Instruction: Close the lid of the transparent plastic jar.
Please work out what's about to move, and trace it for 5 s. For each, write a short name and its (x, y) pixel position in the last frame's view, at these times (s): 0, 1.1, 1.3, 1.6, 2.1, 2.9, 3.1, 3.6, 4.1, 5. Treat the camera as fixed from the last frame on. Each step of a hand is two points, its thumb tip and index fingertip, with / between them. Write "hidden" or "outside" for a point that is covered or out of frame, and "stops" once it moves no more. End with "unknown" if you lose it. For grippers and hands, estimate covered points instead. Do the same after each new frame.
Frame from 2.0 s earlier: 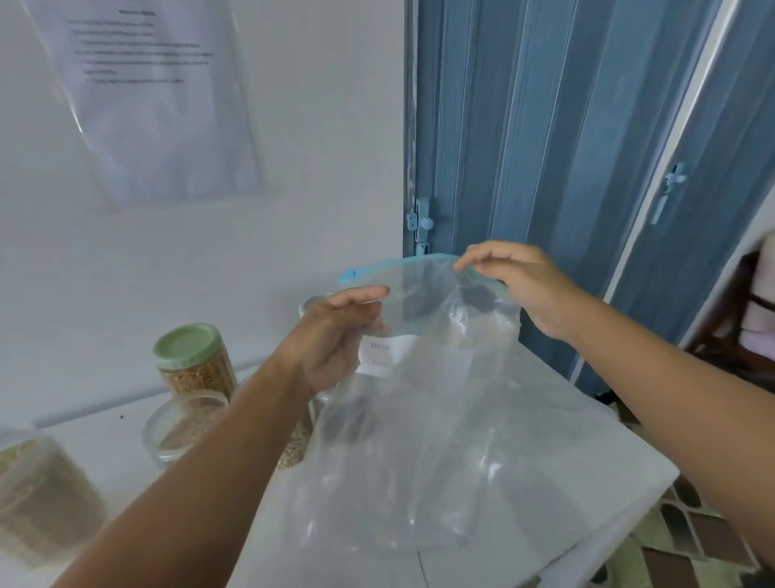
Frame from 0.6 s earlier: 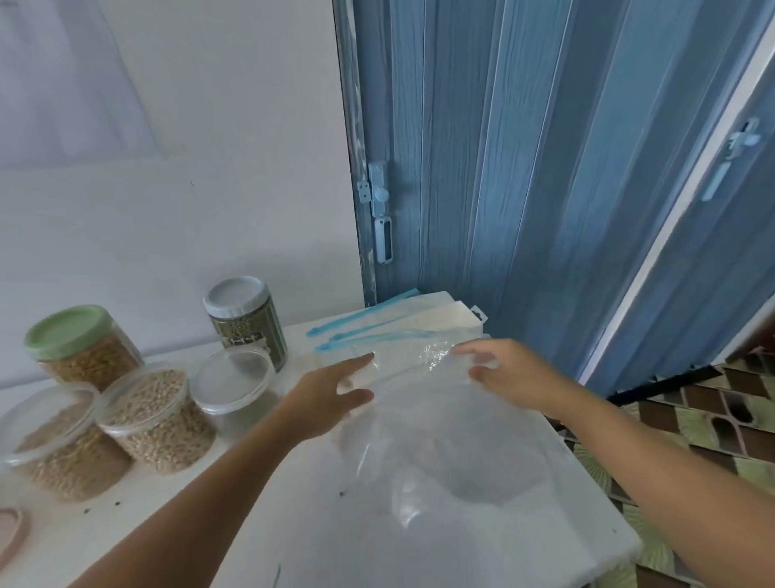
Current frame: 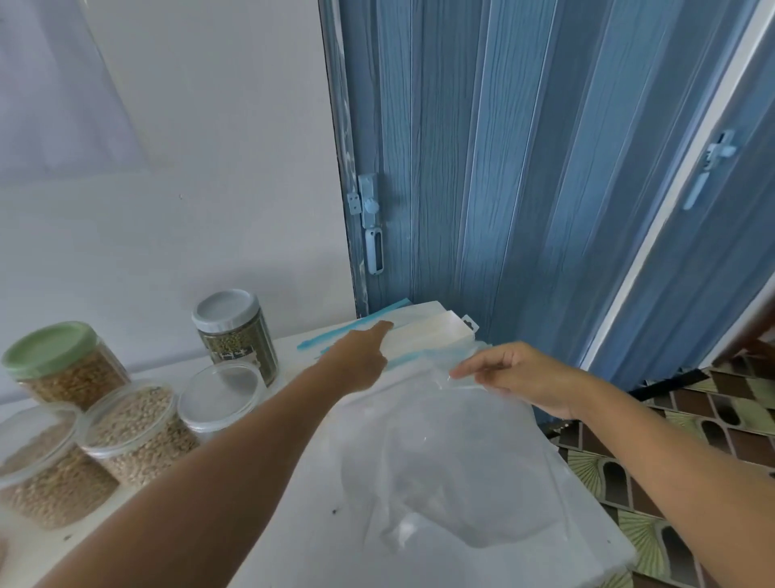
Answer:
clear zip bag with blue seal: (451, 451) (434, 422) (436, 434) (451, 457) (452, 483) (440, 485) (123, 523) stops
long white cardboard box: (400, 342) (380, 291) (384, 323) (386, 358) (385, 361) (385, 362) (390, 357) stops
left hand: (377, 354)/(390, 322) (364, 308)/(379, 274) (366, 341)/(380, 307) (367, 372)/(384, 339) (372, 373)/(384, 341) (376, 378)/(375, 331) (347, 366)/(344, 318) outside outside outside
right hand: (476, 376)/(454, 375) (446, 341)/(422, 343) (438, 349)/(427, 345) (384, 421)/(372, 392) (396, 494)/(384, 428) (391, 481)/(381, 430) (385, 459)/(372, 411) (38, 494)/(42, 417) outside outside

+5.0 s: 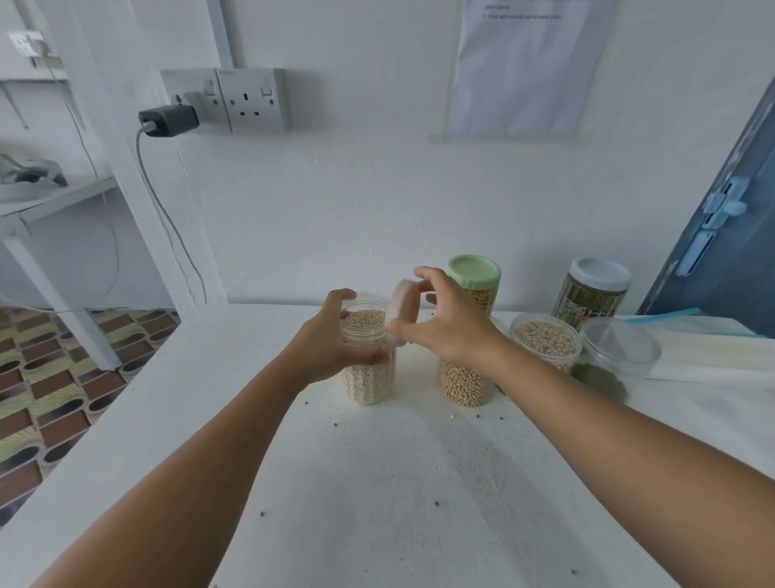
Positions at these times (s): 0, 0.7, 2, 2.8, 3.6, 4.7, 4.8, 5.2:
ribbed transparent jar of pale grains: (366, 356) (368, 362) (368, 363) (367, 363) (367, 362) (488, 422) (507, 421) (532, 418)
round pink jar lid: (403, 310) (367, 308) (365, 315) (364, 316) (364, 314) (500, 367) (522, 366) (548, 363)
left hand: (386, 358)/(355, 294) (386, 365)/(360, 301) (372, 358)/(362, 300) (372, 356)/(361, 298) (374, 358)/(361, 297) (529, 426)/(499, 347) (558, 425)/(523, 344) (601, 426)/(544, 329)
right hand: (386, 326)/(415, 266) (356, 329)/(347, 299) (359, 339)/(355, 310) (365, 323)/(364, 293) (363, 339)/(356, 316) (525, 407)/(508, 373) (551, 403)/(534, 371) (623, 340)/(606, 336)

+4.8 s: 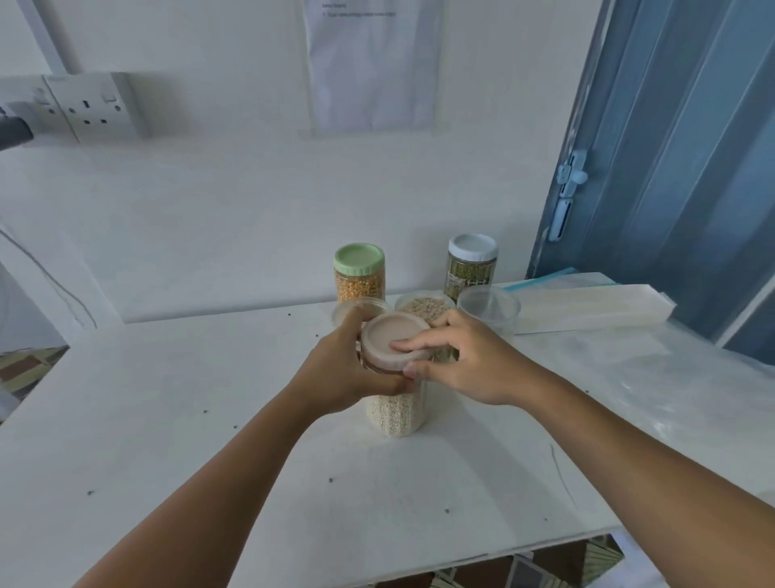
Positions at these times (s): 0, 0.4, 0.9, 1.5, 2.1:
ribbed transparent jar of pale grains: (395, 392) (426, 382) (432, 376) stops
round pink jar lid: (395, 339) (425, 332) (431, 328) stops
clear tub of white beans: (425, 315) (425, 315) (429, 308) (413, 292) (417, 289)
left hand: (415, 386)/(388, 319) (450, 380)/(410, 303) (455, 357)/(441, 322) (453, 358)/(442, 325) (453, 354)/(441, 319)
right hand: (405, 368)/(393, 341) (465, 303)/(452, 301) (437, 324)/(430, 320) (423, 289)/(424, 294) (436, 281)/(424, 265)

